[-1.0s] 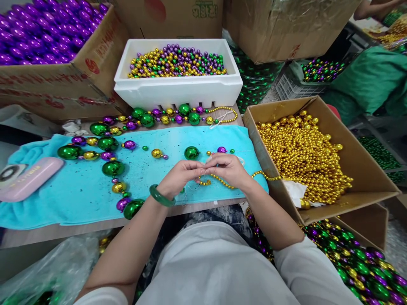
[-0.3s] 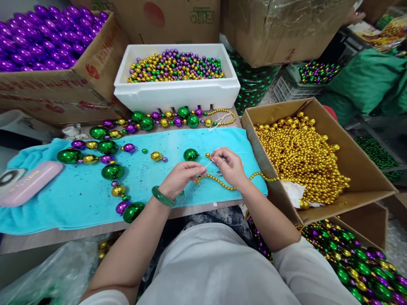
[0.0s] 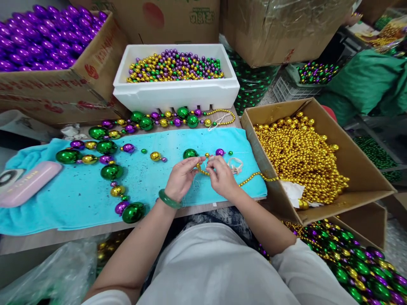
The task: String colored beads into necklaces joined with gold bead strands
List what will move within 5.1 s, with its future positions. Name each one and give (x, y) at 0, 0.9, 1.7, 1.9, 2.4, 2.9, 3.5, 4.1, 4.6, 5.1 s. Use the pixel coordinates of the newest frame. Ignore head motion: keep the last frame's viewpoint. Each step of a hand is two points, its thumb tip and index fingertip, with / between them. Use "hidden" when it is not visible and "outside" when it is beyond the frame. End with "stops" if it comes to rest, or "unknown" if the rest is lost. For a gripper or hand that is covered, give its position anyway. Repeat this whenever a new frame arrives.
small gold bead strand: (242, 183) (244, 181) (243, 183) (222, 184) (213, 179) (207, 179) (218, 179) (201, 179) stops
left hand: (200, 160)/(202, 160) (204, 168)/(207, 170) (205, 166)/(204, 169) (205, 170)/(202, 174) (179, 168)/(178, 169) (166, 172)/(164, 171) (191, 176)/(191, 176) (240, 170)/(242, 175) (235, 173)/(236, 178) (230, 171)/(232, 177)
right hand: (208, 167)/(206, 171) (206, 165)/(207, 167) (208, 164)/(208, 166) (217, 157)/(217, 161) (242, 180)/(235, 179) (244, 180)/(241, 180) (252, 172)/(250, 175) (304, 137)/(302, 137) (330, 142)/(327, 140) (235, 174)/(233, 176)

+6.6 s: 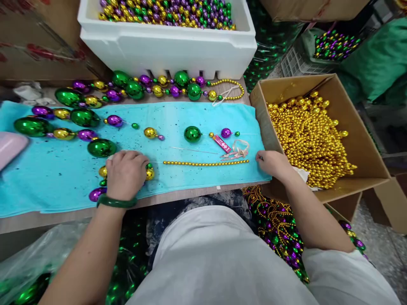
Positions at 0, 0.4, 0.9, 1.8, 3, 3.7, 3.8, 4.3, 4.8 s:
small gold bead strand: (206, 164) (209, 163) (210, 164) (214, 163) (211, 164) (213, 164) (213, 164) (214, 164) (217, 163)
left hand: (147, 160)/(148, 163) (164, 166)/(167, 158) (164, 165)/(166, 160) (182, 165)/(184, 162) (195, 165)/(196, 163) (199, 164)/(200, 163) (195, 165)/(197, 163) (207, 164)/(207, 163) (217, 166)/(217, 163)

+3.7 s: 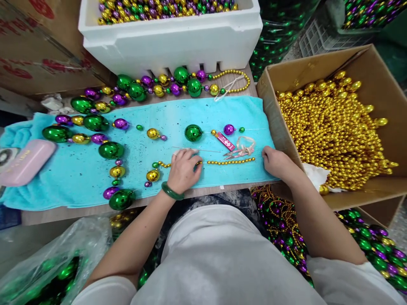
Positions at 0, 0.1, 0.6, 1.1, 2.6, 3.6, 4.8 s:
small gold bead strand: (216, 163) (216, 163) (217, 163) (220, 162) (190, 162) (201, 164) (171, 165)
left hand: (201, 164)/(202, 162) (197, 164)/(199, 162) (209, 164)/(210, 162) (220, 166)/(220, 162) (224, 166)/(226, 165) (247, 163)/(245, 161) (212, 163)/(210, 167)
right hand: (264, 156)/(262, 157) (264, 156)/(262, 157) (264, 156)/(261, 156) (264, 156)/(261, 156) (266, 157)/(261, 156) (264, 156)/(260, 155) (250, 156)/(246, 158)

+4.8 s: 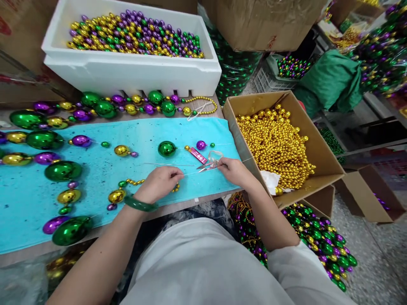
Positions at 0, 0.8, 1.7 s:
small gold bead strand: (141, 181) (156, 178) (157, 179)
small scissors with wrapped handles: (212, 162) (212, 162) (222, 179)
left hand: (185, 176)/(184, 181) (209, 174)/(209, 177) (211, 164)/(209, 166)
right hand: (219, 168)/(216, 169) (222, 155)/(218, 154) (220, 178)/(216, 176)

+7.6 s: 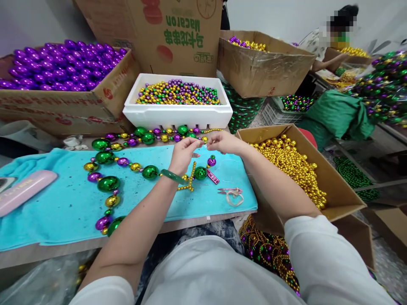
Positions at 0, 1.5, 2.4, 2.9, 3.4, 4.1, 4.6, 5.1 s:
small gold bead strand: (190, 184) (198, 182) (201, 184) (198, 184) (198, 185) (195, 185) (193, 186) (188, 189)
large green, purple and gold bead necklace: (106, 158) (117, 155) (126, 155) (120, 156) (120, 157) (112, 157) (107, 160) (99, 161)
small scissors with wrapped handles: (233, 196) (229, 193) (219, 180) (228, 177) (234, 183) (240, 189) stops
left hand: (202, 142)/(201, 144) (206, 147)/(205, 149) (213, 161)/(210, 163) (211, 159)/(208, 161) (211, 159)/(208, 162) (199, 153)/(199, 155) (197, 156)/(199, 156) (191, 170)/(190, 172)
right hand: (208, 148)/(209, 149) (235, 193)/(233, 190) (220, 165)/(214, 171) (228, 169)/(225, 170) (209, 166)/(207, 162) (196, 163)/(196, 162) (195, 162)/(195, 163) (191, 158)/(193, 159)

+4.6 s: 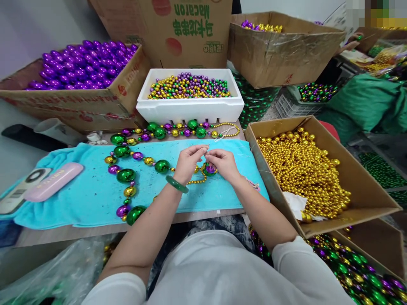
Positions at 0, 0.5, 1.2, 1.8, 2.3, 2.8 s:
small gold bead strand: (203, 180) (198, 182) hidden hidden (91, 173) (124, 177)
large green, purple and gold bead necklace: (122, 152) (116, 154) (116, 165) (142, 158) (161, 153) (174, 151)
left hand: (207, 150)/(209, 149) (201, 164)/(200, 166) unknown
right hand: (205, 155)/(205, 157) (201, 151)/(203, 152) outside unknown

